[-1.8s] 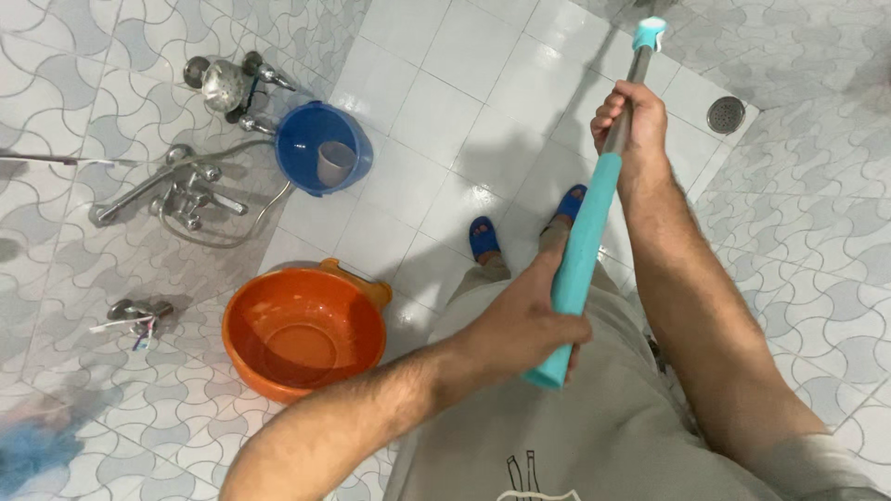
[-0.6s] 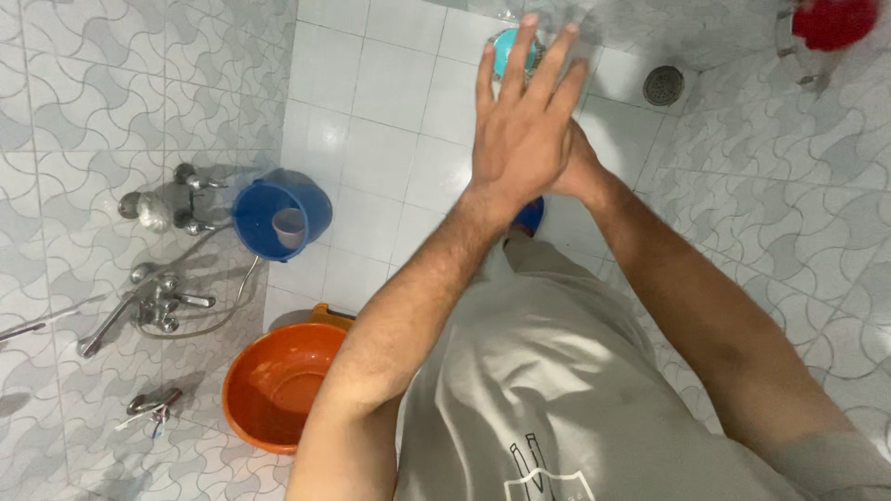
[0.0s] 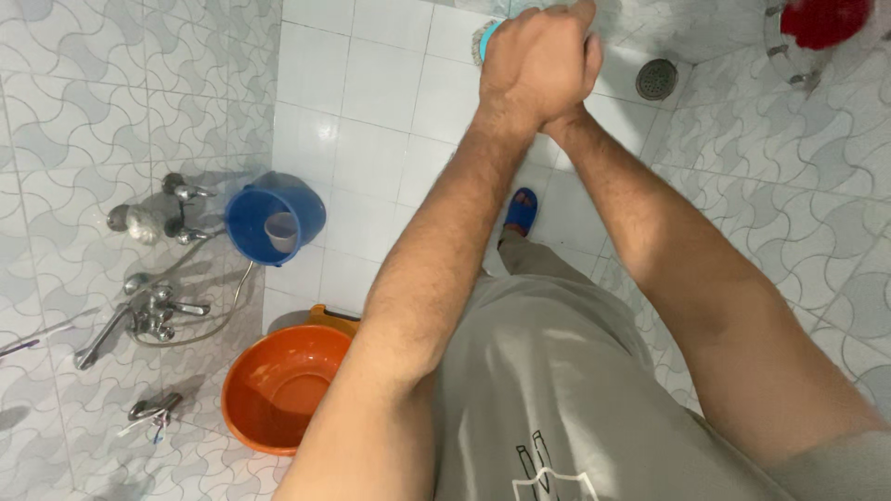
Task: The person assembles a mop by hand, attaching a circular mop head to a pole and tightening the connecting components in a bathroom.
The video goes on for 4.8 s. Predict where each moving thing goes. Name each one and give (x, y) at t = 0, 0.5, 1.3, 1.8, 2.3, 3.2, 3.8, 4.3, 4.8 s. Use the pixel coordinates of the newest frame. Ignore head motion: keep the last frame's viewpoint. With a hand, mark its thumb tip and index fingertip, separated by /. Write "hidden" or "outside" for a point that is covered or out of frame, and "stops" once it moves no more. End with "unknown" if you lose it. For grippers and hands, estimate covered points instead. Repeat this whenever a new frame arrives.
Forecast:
turquoise mop with metal pole and round head: (490, 40) (501, 33) (492, 52) (476, 65) (457, 79) (442, 101) (434, 88) (441, 56) (490, 39)
left hand: (593, 43)/(576, 35) (572, 68)/(558, 63) (589, 66)/(573, 62) (585, 41)/(586, 30) (548, 34)/(557, 22) (515, 53)/(523, 31) (499, 57)/(494, 46) (500, 74)/(493, 75) (529, 80)/(517, 80)
right hand: (525, 68)/(505, 60) (543, 66)/(516, 65) (547, 50)/(556, 32) (568, 29)/(560, 16) (561, 15)/(553, 3) (533, 7)/outside (531, 39)/(516, 30) (505, 59)/(492, 49) (478, 106)/(516, 62)

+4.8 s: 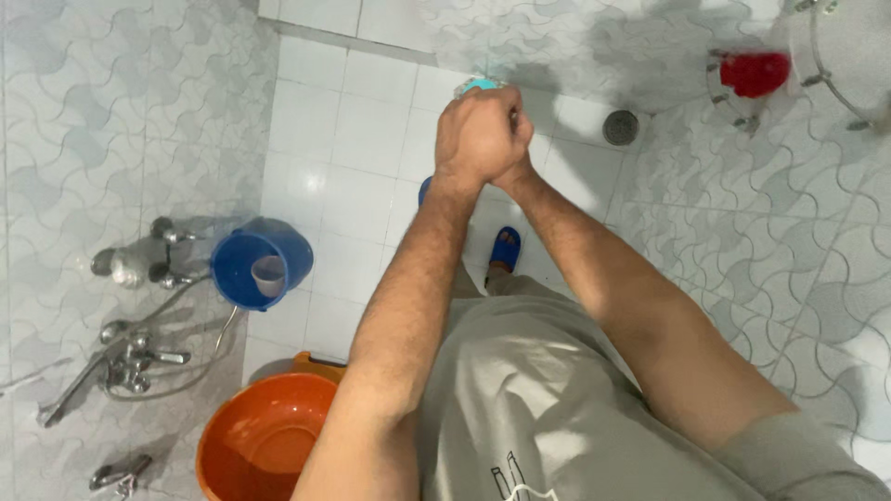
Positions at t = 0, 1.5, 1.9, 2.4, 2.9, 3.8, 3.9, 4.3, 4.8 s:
turquoise mop with metal pole and round head: (482, 86) (518, 82) (521, 88) (496, 86) (491, 91) (482, 100) stops
left hand: (522, 117)/(511, 117) (546, 123)/(540, 120) (525, 125)/(520, 125) (532, 127)/(519, 117) (556, 135)/(543, 119) (561, 126)/(531, 58) (549, 122)/(524, 63) (538, 130)/(518, 74) (515, 131)/(509, 124)
right hand: (469, 146)/(502, 109) outside/(809, 377) (847, 481)/(740, 433) (567, 85)/(537, 84) (465, 27)/(461, 55) (430, 135)/outside (426, 143)/(458, 15) (415, 138)/(433, 28) (682, 38)/outside

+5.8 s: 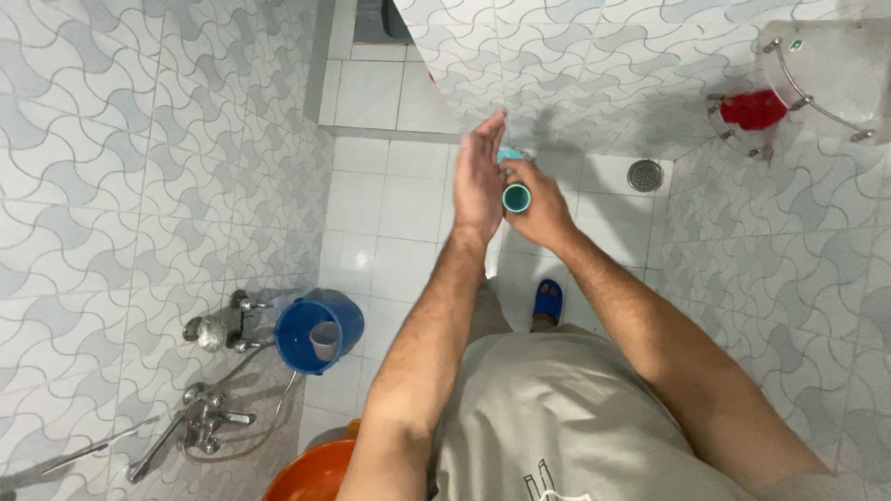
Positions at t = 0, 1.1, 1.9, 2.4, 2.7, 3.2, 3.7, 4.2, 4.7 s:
turquoise mop with metal pole and round head: (514, 175) (542, 166) (546, 172) (549, 174) (493, 165) (506, 160) (503, 158) (508, 149) (505, 150)
left hand: (466, 139)/(505, 115) (535, 177)/(509, 207) (571, 220)/(558, 153) (542, 184)/(527, 152) (599, 181)/(584, 122) (598, 182)/(579, 146) (591, 182)/(568, 153) (577, 183)/(554, 156) (567, 196)/(544, 172)
right hand: (501, 206)/(508, 164) (548, 177)/(559, 159) (541, 169)/(557, 158) (543, 179)/(553, 164) (503, 190)/(505, 151) (504, 207)/(509, 171) (497, 211)/(502, 188) (495, 212)/(491, 198) (490, 229)/(484, 201)

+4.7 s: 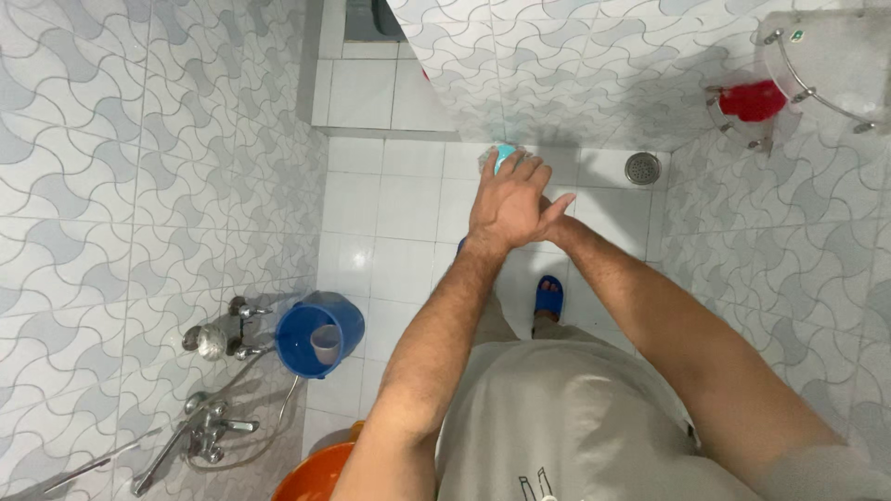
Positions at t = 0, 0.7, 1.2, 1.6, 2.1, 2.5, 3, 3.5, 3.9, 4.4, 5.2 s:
turquoise mop with metal pole and round head: (504, 153) (504, 171) (491, 154) (477, 148) (451, 119) (462, 144) hidden hidden hidden hidden (539, 100)
left hand: (569, 199)/(544, 174) (525, 157)/(509, 147) (492, 119)/(483, 123) (503, 100)/(503, 87) (533, 98)/(530, 83) (497, 123)/(509, 104) (508, 142)/(514, 125) (550, 88)/(530, 38) (532, 64)/(520, 14) (555, 92)/(554, 30) (497, 60)/(506, 57)
right hand: (491, 232)/(483, 204) (510, 188)/(502, 156) (524, 79)/(521, 60) (434, 68)/(434, 38) (457, 66)/(465, 33) (497, 153)/(511, 116) (466, 142)/(483, 125) (473, 129)/(489, 88) (478, 126)/(485, 85) (479, 130)/(497, 105) (550, 64)/(568, 74)

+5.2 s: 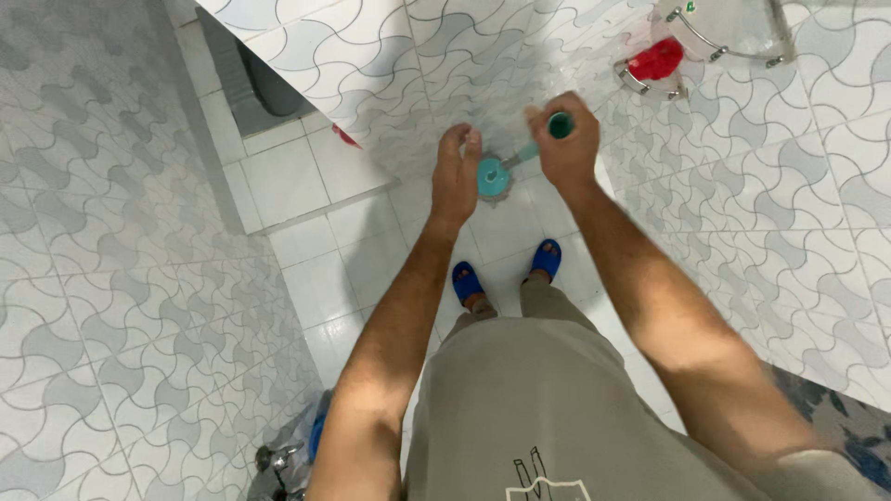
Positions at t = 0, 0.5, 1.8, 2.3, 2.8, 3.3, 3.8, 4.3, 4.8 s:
turquoise mop with metal pole and round head: (525, 154) (540, 149) (569, 142) (584, 154) (620, 156) (641, 161) (646, 157) (698, 141) (663, 116)
left hand: (471, 135)/(468, 124) (507, 149)/(500, 142) (520, 175)/(516, 184) (524, 184)/(518, 193) (528, 190)/(520, 198) (527, 198)/(519, 204) (523, 202)/(515, 208) (525, 204)/(516, 211) (571, 180)/(558, 188)
right hand: (524, 120)/(544, 123) (563, 111)/(581, 107) (608, 104)/(627, 96) (622, 120)/(642, 115) (683, 117)/(705, 115) (706, 137)/(731, 134) (698, 134)/(724, 125) (860, 111)/(880, 121) (703, 99)/(714, 98)

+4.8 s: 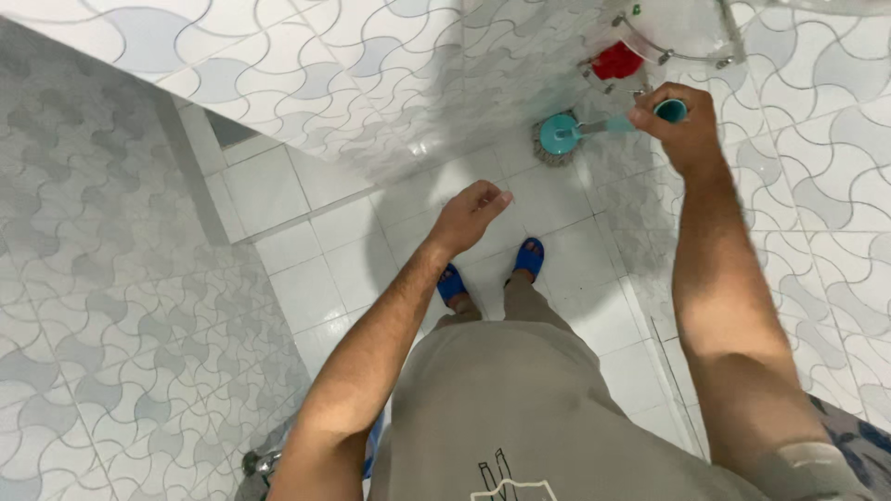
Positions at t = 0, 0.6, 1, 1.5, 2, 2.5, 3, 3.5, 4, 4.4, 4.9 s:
turquoise mop with metal pole and round head: (601, 127) (640, 116) (622, 135) (650, 150) (623, 181) (565, 207) (571, 207) (591, 218) (602, 243) (634, 302) (691, 379)
left hand: (507, 196)/(501, 201) (631, 143)/(619, 105) (684, 132)/(677, 83) (704, 154)/(701, 110) (601, 156)/(610, 151) (575, 192)/(585, 185) (554, 195)/(565, 186) (577, 211)/(587, 205) (640, 279)/(642, 263) (675, 313)/(674, 302) (733, 403)/(726, 385)
right hand: (638, 109)/(649, 108) (643, 104)/(652, 113) (605, 143)/(608, 121) (627, 151)/(636, 139) (643, 172)/(661, 175) (537, 220)/(553, 202) (553, 216)/(570, 215) (573, 225)/(594, 219) (579, 258)/(587, 249) (620, 304)/(623, 300) (678, 380)/(687, 357)

